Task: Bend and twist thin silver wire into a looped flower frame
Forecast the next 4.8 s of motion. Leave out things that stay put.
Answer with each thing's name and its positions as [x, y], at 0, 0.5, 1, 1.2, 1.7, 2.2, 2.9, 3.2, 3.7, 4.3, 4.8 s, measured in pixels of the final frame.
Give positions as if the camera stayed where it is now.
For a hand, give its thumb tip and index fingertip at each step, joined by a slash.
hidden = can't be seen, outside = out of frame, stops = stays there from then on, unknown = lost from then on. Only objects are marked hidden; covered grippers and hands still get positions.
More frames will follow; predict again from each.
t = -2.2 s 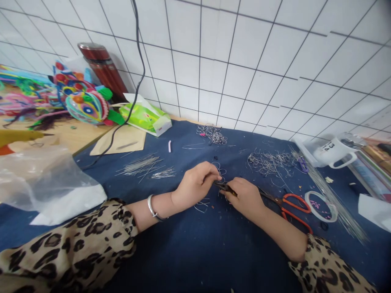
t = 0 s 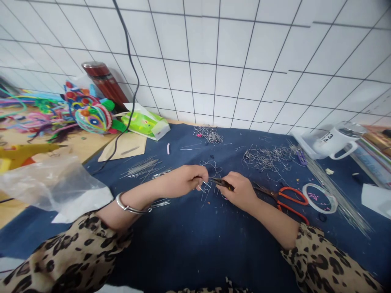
left hand: [200, 181]/[206, 186] [202, 173]/[205, 173] [202, 183]/[208, 183] [207, 186]/[212, 185] [213, 182]/[215, 183] [203, 171]/[202, 178] [204, 171]/[203, 177] stops
right hand: [220, 186]/[224, 188] [221, 190]/[223, 190] [217, 189]/[222, 193] [216, 192]/[220, 197] [216, 191]/[222, 196] [228, 181]/[229, 179] [225, 183]/[226, 179] stops

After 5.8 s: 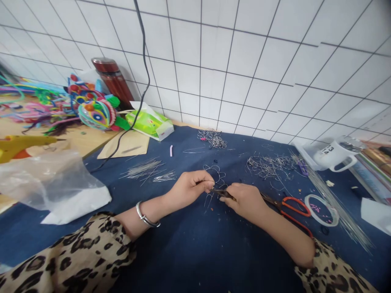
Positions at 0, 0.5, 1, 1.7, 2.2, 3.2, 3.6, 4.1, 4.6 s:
left hand: [213, 183]/[214, 188] [214, 191]/[217, 195] [210, 176]/[209, 181] [215, 182]/[211, 188] [216, 184]/[212, 189] [215, 184]/[212, 189] [214, 186]/[215, 191] [213, 192]/[219, 192] [211, 182]/[215, 183]
right hand: [224, 198]/[232, 199] [224, 207]/[235, 206] [228, 192]/[231, 193] [227, 194]/[227, 191] [228, 194]/[227, 191] [228, 194]/[227, 194] [227, 197]/[229, 201] [221, 202]/[226, 203] [221, 197]/[228, 199]

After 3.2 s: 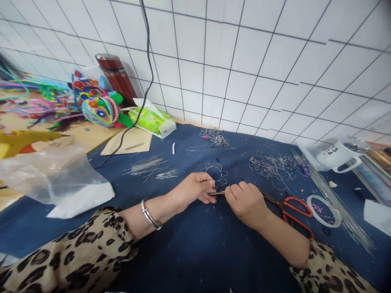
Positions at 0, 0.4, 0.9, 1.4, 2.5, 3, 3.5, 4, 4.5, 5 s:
dark metal pliers: [219, 193] [220, 194] [224, 197] [225, 192] [235, 182] [233, 184] [232, 186] [231, 187] [231, 188] [229, 189]
left hand: [218, 182]/[214, 187] [217, 185]/[218, 190] [216, 190]/[221, 191] [214, 180]/[217, 181] [212, 197]/[210, 199] [210, 196]/[213, 199] [205, 198]/[207, 199] [204, 198]/[204, 199] [208, 182]/[215, 181] [211, 183]/[213, 184]
right hand: [230, 193]/[229, 192] [229, 196]/[231, 199] [223, 201]/[228, 201] [224, 196]/[230, 198] [231, 185]/[237, 192] [229, 187]/[237, 194] [228, 189]/[236, 196] [227, 190]/[236, 196] [228, 191]/[234, 196] [229, 191]/[232, 193]

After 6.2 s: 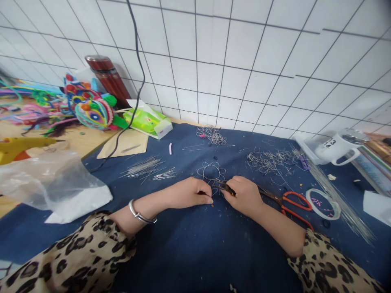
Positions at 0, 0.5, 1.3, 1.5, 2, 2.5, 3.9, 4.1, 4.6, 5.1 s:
dark metal pliers: [227, 188] [228, 186] [221, 189] [220, 189] [220, 189] [219, 189] [221, 193] [224, 196] [225, 203] [226, 188]
short silver wire piece: [211, 196] [213, 187] [211, 185] [211, 185] [211, 185] [211, 186] [212, 186] [212, 191] [216, 200] [209, 180]
left hand: [212, 201]/[211, 204] [212, 186]/[212, 191] [211, 177]/[209, 181] [211, 177]/[209, 182] [212, 178]/[209, 183] [212, 178]/[209, 182] [212, 178]/[210, 183] [212, 183]/[210, 188] [213, 197]/[213, 200] [209, 172]/[208, 177]
right hand: [226, 189]/[230, 191] [228, 187]/[231, 189] [228, 189]/[230, 186] [228, 189]/[229, 186] [228, 189]/[227, 186] [229, 188]/[228, 186] [223, 196]/[230, 196] [221, 202]/[231, 201] [223, 215]/[234, 212] [225, 191]/[231, 193]

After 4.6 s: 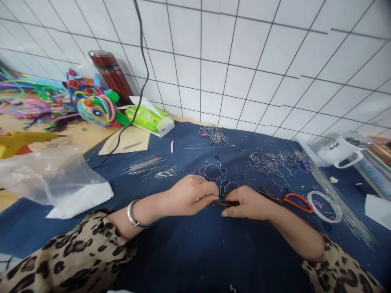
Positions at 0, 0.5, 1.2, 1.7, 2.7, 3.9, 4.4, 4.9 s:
dark metal pliers: [226, 203] [227, 188] [221, 191] [219, 190] [218, 192] [219, 193] [225, 196] [230, 201]
short silver wire piece: [218, 200] [211, 179] [212, 186] [212, 186] [211, 188] [215, 188] [218, 193] [222, 201]
left hand: [215, 197]/[215, 200] [212, 172]/[210, 177] [214, 177]/[210, 183] [214, 178]/[211, 184] [214, 180]/[211, 185] [213, 182]/[215, 186] [215, 192]/[218, 193] [217, 203]/[218, 204]
right hand: [225, 215]/[235, 213] [226, 191]/[232, 193] [230, 190]/[228, 188] [229, 190]/[227, 188] [228, 191]/[227, 187] [223, 197]/[229, 197] [223, 202]/[231, 201] [225, 208]/[234, 207]

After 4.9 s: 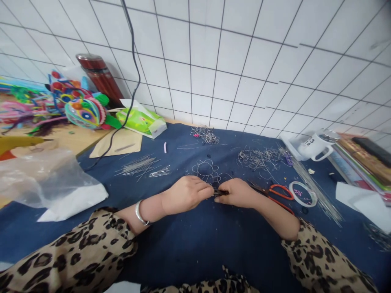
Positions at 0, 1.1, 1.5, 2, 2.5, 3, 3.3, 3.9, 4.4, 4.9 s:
dark metal pliers: [221, 193] [226, 176] [228, 176] [220, 183] [220, 184] [221, 183] [221, 183] [226, 176] [229, 171] [230, 169]
short silver wire piece: [214, 193] [205, 181] [206, 178] [207, 177] [210, 178] [210, 178] [210, 179] [196, 164] [196, 164] [218, 163]
left hand: [208, 194]/[210, 195] [206, 178]/[204, 182] [205, 174]/[207, 176] [205, 177]/[206, 176] [208, 177]/[209, 177] [209, 177]/[208, 179] [209, 178]/[208, 178] [194, 162]/[195, 163] [193, 160]/[196, 163] [211, 163]/[222, 166]
right hand: [217, 200]/[225, 199] [225, 180]/[227, 175] [225, 179]/[224, 170] [219, 187]/[222, 187] [219, 188]/[224, 191] [218, 187]/[226, 191] [218, 187]/[226, 192] [223, 178]/[227, 187] [228, 173]/[229, 183] [228, 171]/[227, 180]

